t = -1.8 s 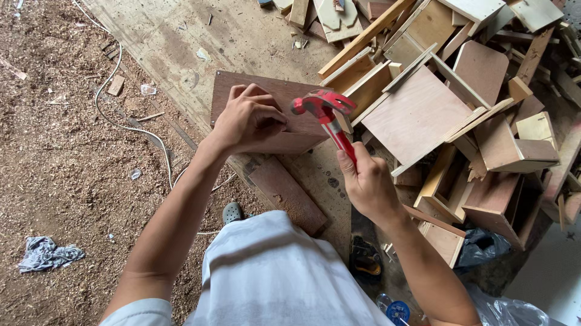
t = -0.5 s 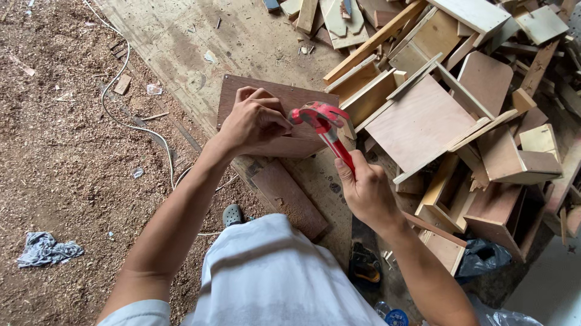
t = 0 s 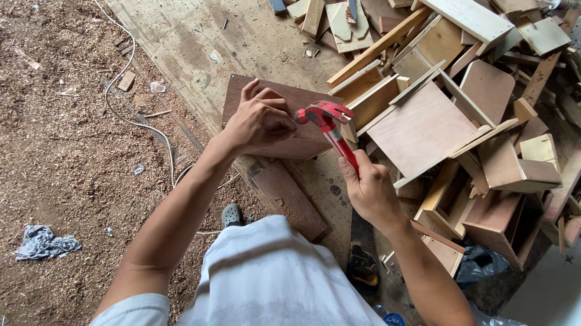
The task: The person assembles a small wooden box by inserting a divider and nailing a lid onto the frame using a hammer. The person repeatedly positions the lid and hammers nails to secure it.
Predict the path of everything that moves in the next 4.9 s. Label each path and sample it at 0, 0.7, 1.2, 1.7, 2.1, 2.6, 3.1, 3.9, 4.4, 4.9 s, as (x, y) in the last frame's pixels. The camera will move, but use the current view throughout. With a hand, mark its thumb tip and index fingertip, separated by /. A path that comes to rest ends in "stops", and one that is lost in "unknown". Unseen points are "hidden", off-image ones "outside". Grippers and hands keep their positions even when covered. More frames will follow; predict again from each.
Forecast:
red claw hammer: (334, 136) (328, 139) (335, 131) (353, 135) (350, 139) (328, 143) (343, 141) (349, 146) (344, 146) (325, 150)
left hand: (288, 136)/(292, 130) (282, 140)/(289, 107) stops
right hand: (341, 160)/(349, 169) (339, 160)/(347, 167) (344, 158)/(352, 165) (353, 162)/(357, 168) (348, 163)/(350, 169) (337, 165)/(344, 174) (345, 168)/(345, 178) (346, 164)/(340, 176) (341, 169)/(344, 174) (335, 167)/(340, 175)

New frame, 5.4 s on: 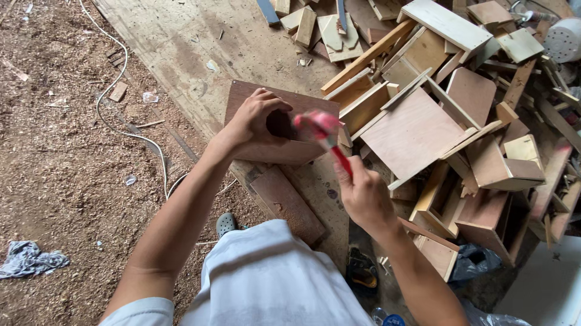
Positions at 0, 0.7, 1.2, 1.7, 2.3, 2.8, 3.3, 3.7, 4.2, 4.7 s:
red claw hammer: (331, 145) (321, 149) (344, 151) (333, 145) (325, 149) (317, 150) (372, 161) (359, 167) (354, 185) (338, 185)
brown wooden box with divider: (282, 121) (280, 122) (280, 123) (278, 122) (278, 123) (277, 122) (274, 117) (245, 93) (253, 107) (263, 113)
left hand: (283, 142)/(288, 108) (281, 141)/(287, 110) (282, 144)/(288, 111) (244, 71)/(233, 39) (241, 87)/(245, 75) (236, 88)/(243, 85) (214, 80)/(214, 91) (260, 105)/(254, 113) (289, 156)/(280, 159) (285, 143)/(279, 137)
right hand: (337, 165)/(342, 173) (332, 172)/(335, 178) (340, 169)/(341, 174) (338, 171)/(346, 177) (332, 166)/(340, 174) (324, 169)/(330, 180) (356, 166)/(356, 179) (345, 170)/(345, 182) (339, 187)/(338, 195) (327, 186)/(327, 193)

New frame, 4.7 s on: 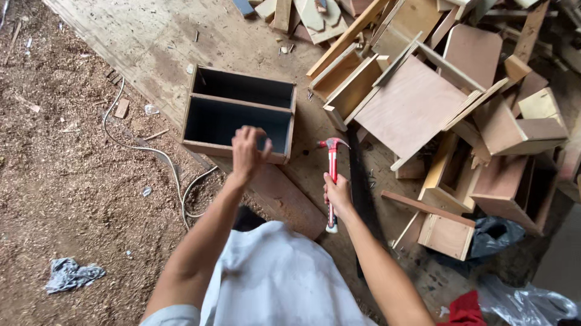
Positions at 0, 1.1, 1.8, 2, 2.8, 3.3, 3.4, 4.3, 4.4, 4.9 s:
red claw hammer: (332, 174) (315, 139) (315, 139) (315, 139) (315, 139) (310, 155) (307, 158) outside (297, 7) (260, 16)
brown wooden box with divider: (241, 113) (234, 90) (238, 78) (238, 75) (218, 58) outside outside (205, 12) stops
left hand: (269, 140)/(262, 134) (252, 95)/(243, 94) (192, 64)/(196, 62) (176, 47)/(188, 57) (181, 50)/(149, 30) (229, 31)/outside (239, 41)/outside outside outside outside
right hand: (324, 174)/(326, 182) (289, 118)/(289, 125) (299, 107)/(304, 100) (291, 109)/(313, 106) (268, 112)/(274, 111) (304, 159)/(327, 156) (304, 167)/(325, 166) (309, 49)/(316, 58) (294, 52)/(302, 61) (284, 50)/(290, 62)

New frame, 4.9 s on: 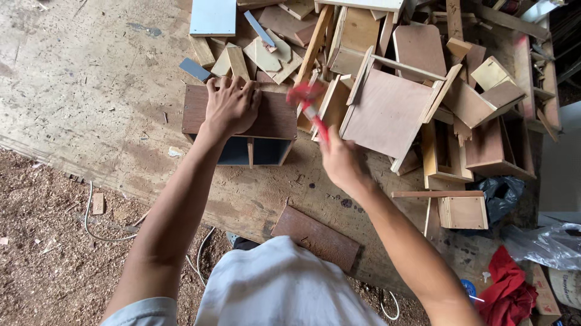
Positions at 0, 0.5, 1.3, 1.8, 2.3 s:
red claw hammer: (313, 115) (312, 105) (330, 137) (330, 146) (291, 138)
brown wooden box with divider: (241, 122) (239, 121) (236, 121) (219, 117) (194, 110)
left hand: (257, 90)/(252, 80) (257, 89)/(253, 80) (270, 85)/(264, 72) (215, 141)/(231, 77) (146, 117)/(157, 42)
right hand: (324, 126)/(327, 132) (326, 131)/(330, 136) (335, 156)/(338, 166) (326, 160)/(329, 173) (291, 157)/(293, 169)

